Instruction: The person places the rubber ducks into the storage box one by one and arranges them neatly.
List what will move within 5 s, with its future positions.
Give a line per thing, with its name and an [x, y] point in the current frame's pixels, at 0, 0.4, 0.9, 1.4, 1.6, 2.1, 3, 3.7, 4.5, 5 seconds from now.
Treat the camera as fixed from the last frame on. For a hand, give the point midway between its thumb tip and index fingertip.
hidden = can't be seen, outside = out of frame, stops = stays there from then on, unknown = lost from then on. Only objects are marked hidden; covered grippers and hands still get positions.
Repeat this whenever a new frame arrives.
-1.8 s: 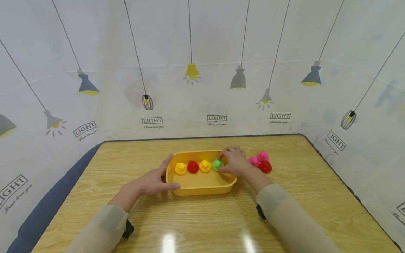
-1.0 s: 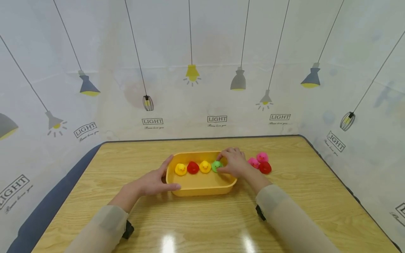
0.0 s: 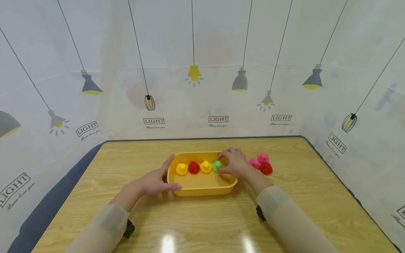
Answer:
red rubber duck: [266, 169] [266, 169] [266, 169] [266, 169] [266, 169] [266, 169] [266, 167] [268, 168] [237, 167] [218, 171]
right hand: [217, 163] [217, 161] [234, 155] [259, 163] [268, 167] [270, 167] [264, 166] [265, 166] [238, 168] [219, 170]

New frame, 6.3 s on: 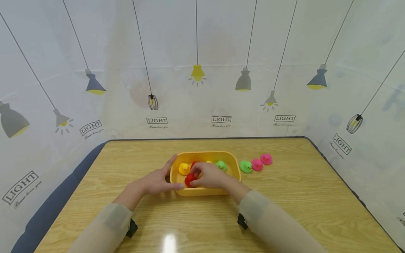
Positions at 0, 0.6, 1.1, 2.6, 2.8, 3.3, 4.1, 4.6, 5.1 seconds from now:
right hand: [191, 178] [190, 178] [188, 177] [240, 170] [253, 171] [269, 165] [263, 155] stops

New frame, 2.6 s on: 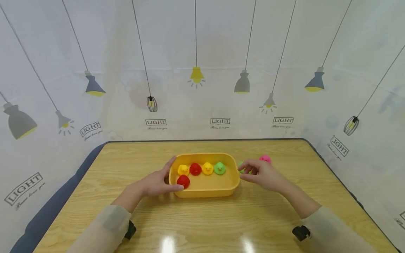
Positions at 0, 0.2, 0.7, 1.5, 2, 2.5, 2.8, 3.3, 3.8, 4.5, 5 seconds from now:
pink rubber duck: [266, 160] [266, 160] [266, 160] [264, 160] [264, 160] [265, 160] [267, 157] [257, 156] [237, 162] [214, 171] [203, 171]
right hand: [239, 172] [252, 173] [268, 167] [262, 156] [260, 157] [262, 158] [263, 155] [254, 156] [236, 162] [214, 170] [204, 171]

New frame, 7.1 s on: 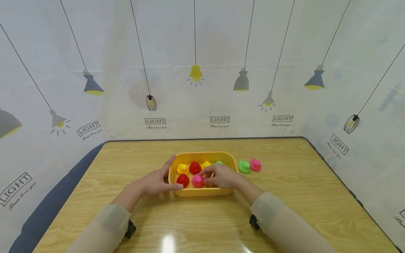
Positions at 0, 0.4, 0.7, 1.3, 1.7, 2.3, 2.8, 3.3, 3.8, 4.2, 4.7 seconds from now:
right hand: [202, 177] [201, 177] [201, 177] [201, 176] [207, 166] [243, 165] [264, 169] [265, 166] [256, 162] stops

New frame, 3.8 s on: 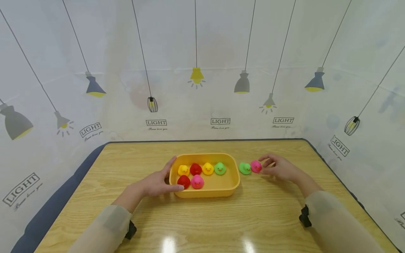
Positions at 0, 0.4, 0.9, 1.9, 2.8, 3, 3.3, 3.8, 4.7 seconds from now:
pink rubber duck: [256, 167] [256, 166] [257, 166] [229, 166] [211, 170] [211, 170] [211, 175] [210, 181] [210, 181]
right hand: [257, 164] [254, 165] [255, 164] [229, 165] [211, 169] [211, 170] [211, 173] [211, 179] [211, 179]

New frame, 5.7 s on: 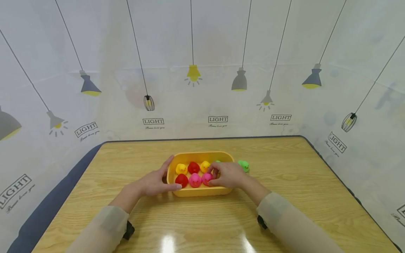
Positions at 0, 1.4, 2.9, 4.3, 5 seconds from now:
right hand: [209, 177] [248, 167] [252, 164] [244, 163] [245, 161]

